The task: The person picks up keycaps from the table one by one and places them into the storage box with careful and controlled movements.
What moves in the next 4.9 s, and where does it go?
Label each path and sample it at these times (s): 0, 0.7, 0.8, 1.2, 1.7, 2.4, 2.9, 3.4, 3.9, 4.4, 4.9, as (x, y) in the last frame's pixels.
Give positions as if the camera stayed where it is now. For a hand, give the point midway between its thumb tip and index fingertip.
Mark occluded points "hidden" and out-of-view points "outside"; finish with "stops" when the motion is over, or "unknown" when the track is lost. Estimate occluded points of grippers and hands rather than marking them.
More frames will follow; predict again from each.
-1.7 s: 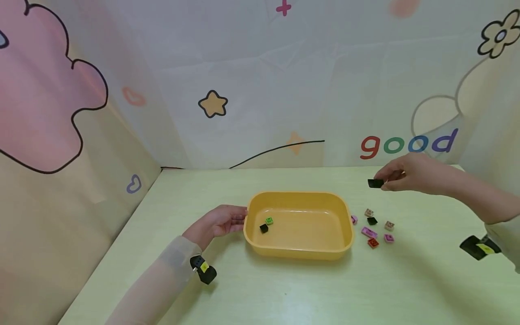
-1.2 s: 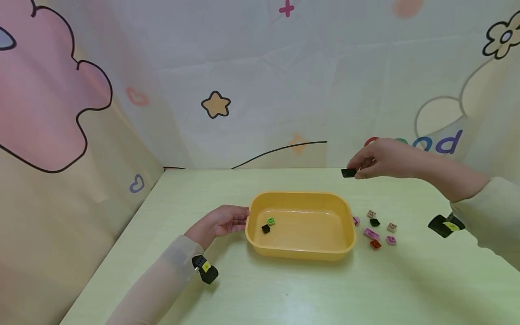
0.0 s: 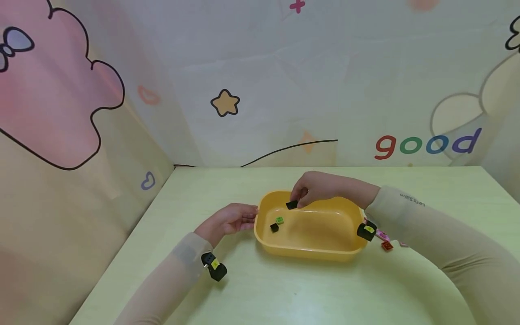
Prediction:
wide black keycap: (292, 205) (279, 226) (279, 227) (278, 232) (276, 238) stops
right hand: (295, 203) (284, 221) (283, 222) (282, 226) (279, 232) (284, 220) (324, 190) (375, 195) (408, 210) (410, 223) (402, 224)

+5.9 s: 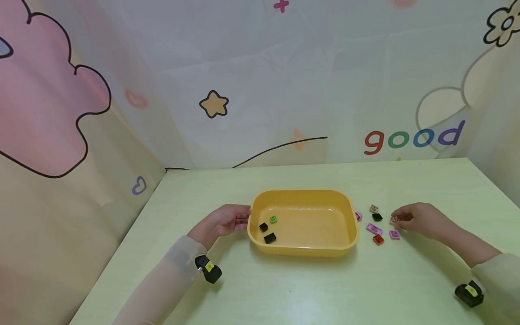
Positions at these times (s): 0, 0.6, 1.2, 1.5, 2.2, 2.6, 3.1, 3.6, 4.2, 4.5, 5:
beige keycap: (394, 220) (395, 216) (392, 187) (382, 178) (339, 167) (306, 174) (283, 188) (273, 201) (269, 209) stops
right hand: (389, 216) (391, 213) (385, 188) (375, 180) (335, 170) (305, 176) (283, 189) (274, 201) (269, 208) stops

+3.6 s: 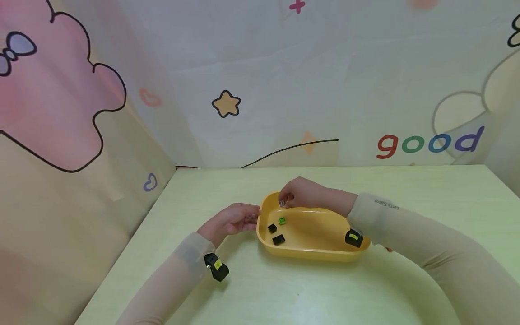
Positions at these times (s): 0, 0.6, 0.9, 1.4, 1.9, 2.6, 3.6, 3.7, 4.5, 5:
beige keycap: (283, 202) (278, 210) (278, 212) stops
right hand: (283, 203) (279, 209) (277, 211) (278, 212) (292, 197) (347, 185) (404, 214) (405, 218) (401, 233) (399, 235)

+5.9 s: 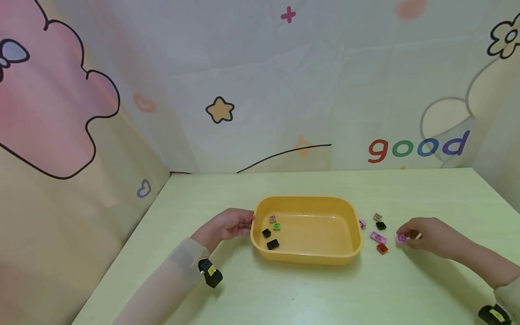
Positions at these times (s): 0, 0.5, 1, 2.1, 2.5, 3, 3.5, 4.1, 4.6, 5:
small pink keycap: (402, 237) (399, 213) (375, 191) (328, 177) (311, 180) (298, 193) (292, 204) (285, 211) (284, 215) (285, 218)
right hand: (396, 233) (392, 212) (369, 193) (325, 179) (309, 181) (297, 193) (291, 204) (284, 210) (284, 214) (285, 218)

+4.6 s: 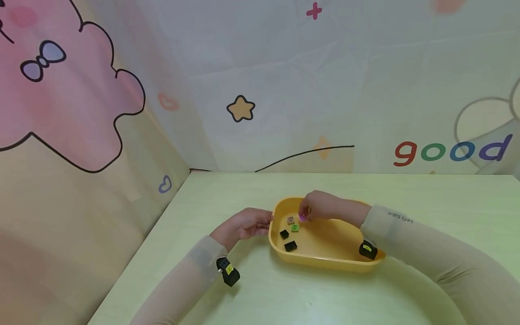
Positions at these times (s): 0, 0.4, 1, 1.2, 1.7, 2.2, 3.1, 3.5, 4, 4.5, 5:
red keycap: (409, 258) (409, 258) (409, 258) (409, 258) (409, 258) (409, 258) (409, 258) (409, 256) (408, 256) (409, 257) (418, 245)
right hand: (303, 216) (303, 220) (307, 215) (313, 204) (351, 186) (396, 204) (406, 248) (403, 251) (400, 251) (399, 252) (408, 244)

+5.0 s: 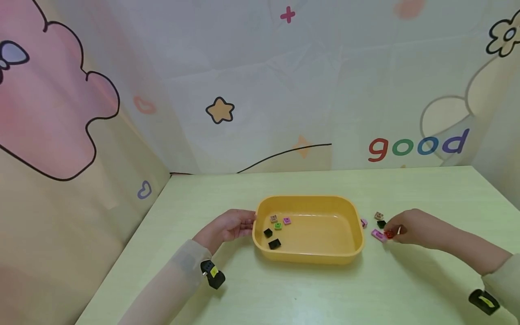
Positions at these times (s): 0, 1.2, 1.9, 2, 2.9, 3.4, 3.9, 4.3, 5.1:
red keycap: (390, 234) (374, 195) (322, 186) (316, 187) (286, 215) (284, 226) (283, 233) stops
right hand: (382, 234) (369, 198) (319, 188) (315, 190) (286, 215) (285, 225) (284, 230) (283, 230) (313, 191)

